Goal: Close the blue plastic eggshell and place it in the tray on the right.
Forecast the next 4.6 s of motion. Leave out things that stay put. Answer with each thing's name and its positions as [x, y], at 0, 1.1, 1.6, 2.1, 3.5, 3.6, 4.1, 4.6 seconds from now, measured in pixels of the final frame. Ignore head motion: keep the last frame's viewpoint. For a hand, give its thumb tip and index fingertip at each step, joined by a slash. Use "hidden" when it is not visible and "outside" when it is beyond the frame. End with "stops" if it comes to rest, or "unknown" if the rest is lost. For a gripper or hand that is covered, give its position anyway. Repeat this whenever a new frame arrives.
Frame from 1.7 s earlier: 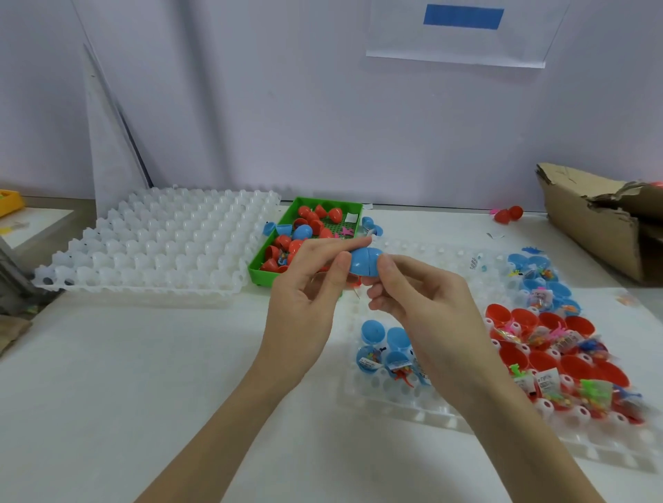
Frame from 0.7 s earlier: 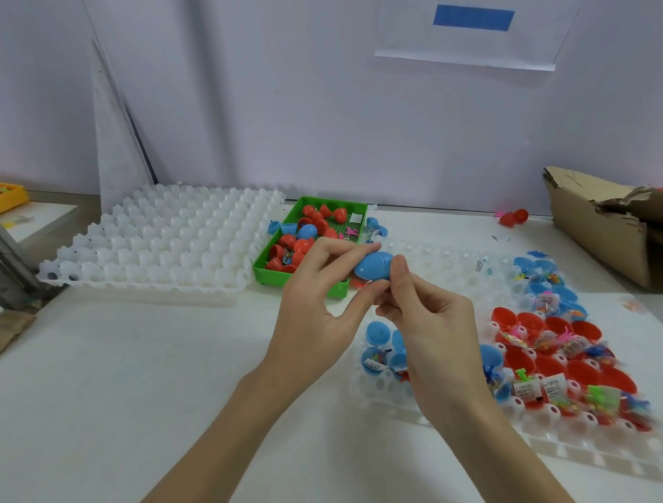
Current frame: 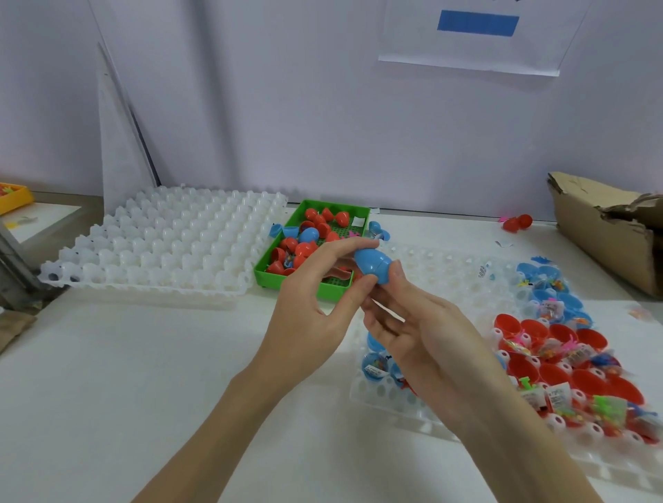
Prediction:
blue plastic eggshell: [373, 265] [370, 263] [369, 273] [374, 266] [375, 268] [377, 268] [377, 271] [367, 280]
left hand: [368, 277]/[373, 245] [368, 276]/[365, 244] [372, 286]/[365, 242] [374, 284]/[382, 248] [369, 272]/[379, 245] [360, 266]/[379, 243] [374, 290]/[387, 249] [378, 292]/[371, 256]
right hand: [392, 262]/[359, 265] [389, 258]/[340, 260] [398, 261]/[341, 279] [396, 259]/[350, 268] [388, 263]/[342, 267] [390, 262]/[343, 266] [391, 264]/[349, 268] [384, 264]/[340, 288]

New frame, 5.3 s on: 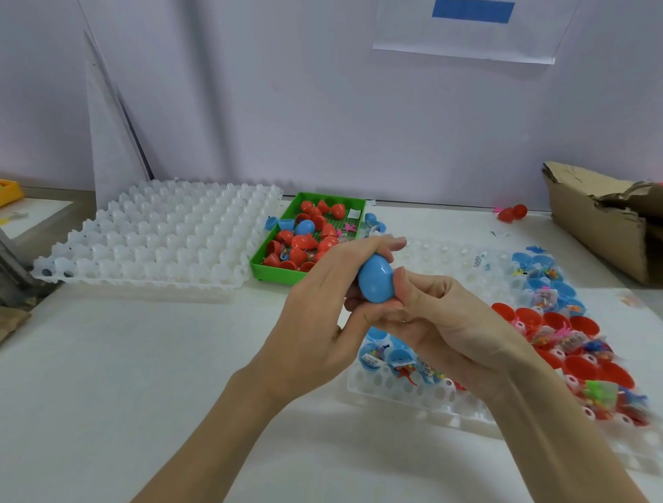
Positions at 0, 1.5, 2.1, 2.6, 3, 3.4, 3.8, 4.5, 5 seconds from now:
blue plastic eggshell: [376, 279] [295, 253] [327, 268] [327, 268] [327, 268] [322, 266] [405, 167] hidden hidden
blue plastic eggshell: [373, 346] [373, 346] [395, 299] [389, 291] [270, 232] [266, 234] [282, 230] [305, 250] [337, 270]
left hand: [387, 290]/[393, 246] [311, 267]/[284, 224] [396, 311]/[394, 258] [387, 314]/[385, 263] [287, 241]/[281, 220] [288, 246]/[282, 224] [295, 249]/[288, 227] [317, 260]/[310, 239] [356, 283]/[345, 257]
right hand: [392, 267]/[347, 283] [397, 286]/[384, 285] [410, 279]/[405, 285] [411, 274]/[407, 281] [372, 267]/[352, 261] [318, 265]/[339, 272] [411, 156]/[409, 182] [379, 310]/[378, 314] [384, 247]/[385, 248]

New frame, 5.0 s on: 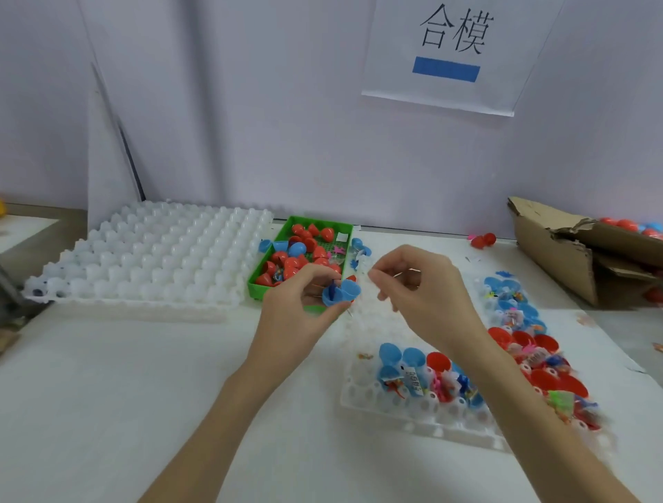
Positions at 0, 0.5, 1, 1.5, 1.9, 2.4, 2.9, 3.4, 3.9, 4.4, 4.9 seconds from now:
blue plastic eggshell: [340, 294] [343, 307] [345, 303] [344, 292] [352, 299] [345, 303] [360, 296] [363, 289] [368, 287] [367, 286] [360, 289]
small orange toy packet: [364, 356] [364, 356] [364, 356] [362, 357] [360, 286] hidden hidden hidden hidden hidden hidden
left hand: [349, 304]/[338, 280] [363, 312]/[350, 278] [361, 306]/[346, 294] [348, 299]/[339, 293] [358, 307]/[335, 286] [362, 309]/[349, 286] [356, 303]/[349, 290] [359, 307]/[357, 291] [353, 298]/[359, 286] [352, 294]/[359, 280] [345, 287]/[347, 278]
right hand: [374, 272]/[375, 272] [350, 291]/[345, 289] [347, 288]/[344, 293] [358, 344]/[359, 347] [369, 278]/[360, 279] [353, 292]/[349, 292] [384, 275]/[372, 265] [375, 282]/[373, 269] [376, 279]/[370, 270] [370, 288]/[359, 271] [360, 293]/[357, 272]

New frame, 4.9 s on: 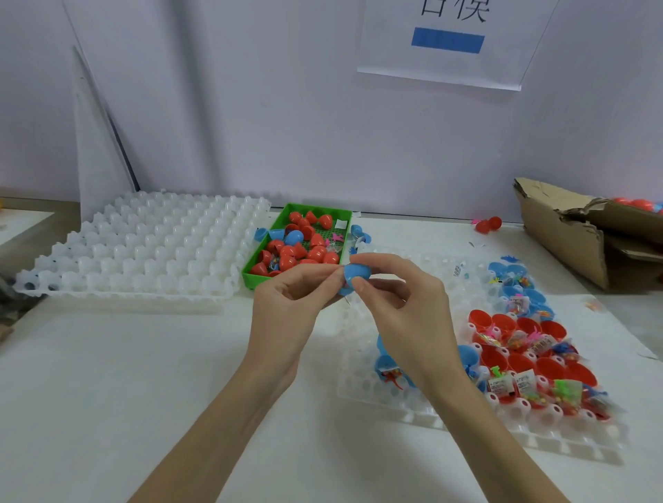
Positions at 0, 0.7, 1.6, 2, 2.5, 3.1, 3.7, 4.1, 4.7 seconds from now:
blue plastic eggshell: [354, 277] [355, 264] [352, 277] [361, 285] [364, 281] [363, 282] [365, 278] [362, 276] [371, 267]
left hand: [340, 275]/[342, 266] [352, 278]/[349, 247] [352, 290]/[342, 265] [348, 299]/[344, 276] [351, 296]/[350, 276] [354, 298]/[348, 268] [352, 295]/[347, 271] [356, 294]/[346, 264] [348, 284]/[352, 248]
right hand: [355, 281]/[352, 259] [363, 273]/[364, 247] [359, 279]/[358, 256] [346, 295]/[346, 275] [353, 288]/[350, 278] [344, 291]/[340, 278] [350, 289]/[346, 269] [346, 285]/[348, 262] [358, 273]/[363, 246]

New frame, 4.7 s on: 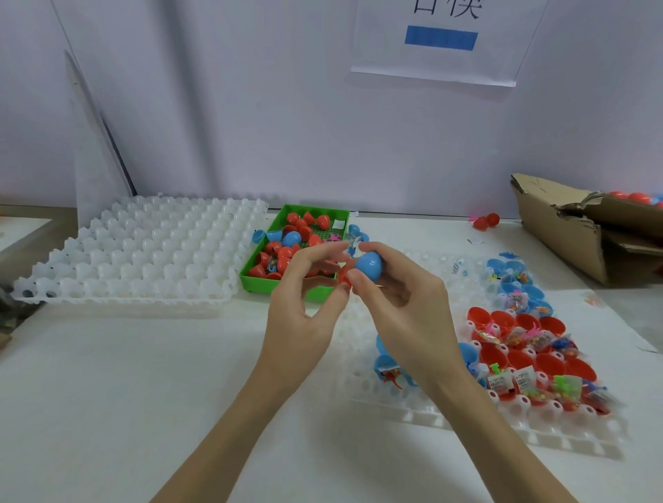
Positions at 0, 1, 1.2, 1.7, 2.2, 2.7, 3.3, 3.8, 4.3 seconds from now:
blue plastic eggshell: [384, 360] [384, 360] [384, 360] [386, 353] [369, 291] [346, 290] [351, 281] [361, 272] [351, 276]
left hand: [345, 284]/[348, 249] [347, 296]/[356, 293] [363, 308]/[369, 319] [402, 385]/[396, 345] [363, 298]/[359, 288] [343, 296]/[345, 280] [343, 281]/[345, 269] [342, 272]/[347, 255] [332, 273]/[342, 264]
right hand: [354, 273]/[359, 246] [454, 273]/[440, 275] [390, 324]/[388, 326] [383, 326]/[386, 328] [380, 271]/[381, 274] [351, 285]/[348, 272] [355, 277]/[355, 263] [361, 271]/[365, 258] [353, 275]/[356, 260]

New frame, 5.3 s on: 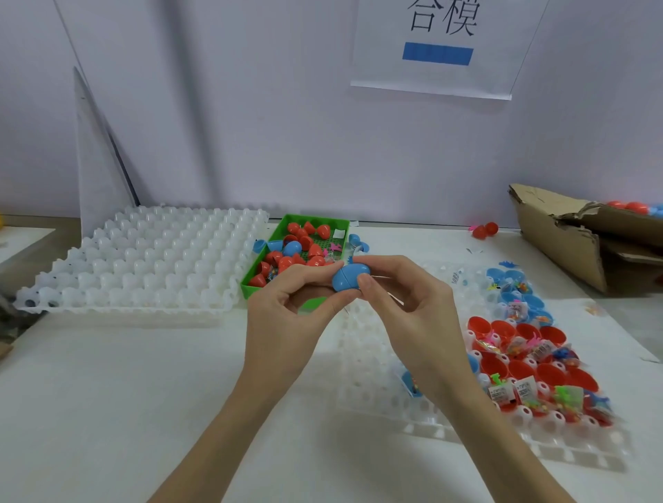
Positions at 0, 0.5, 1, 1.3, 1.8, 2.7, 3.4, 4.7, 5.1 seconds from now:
blue plastic eggshell: [350, 277] [359, 288] [358, 292] [355, 289] [357, 289] [624, 157] hidden hidden hidden
blue plastic eggshell: [410, 383] [410, 383] [410, 383] [410, 383] [410, 383] [410, 383] [433, 376] [381, 317] [361, 303]
left hand: [351, 295]/[340, 265] [351, 302]/[344, 270] [346, 308]/[345, 279] [346, 302]/[341, 279] [349, 298]/[340, 280] [365, 309]/[351, 290] [406, 384]/[408, 372] [363, 317]/[359, 312] [357, 305]/[344, 292]
right hand: [362, 279]/[357, 264] [339, 299]/[344, 279] [346, 297]/[339, 290] [342, 298]/[338, 275] [339, 295]/[336, 282] [581, 139]/[533, 157] [407, 341]/[408, 342] [390, 297]/[393, 300] [378, 284]/[379, 290]

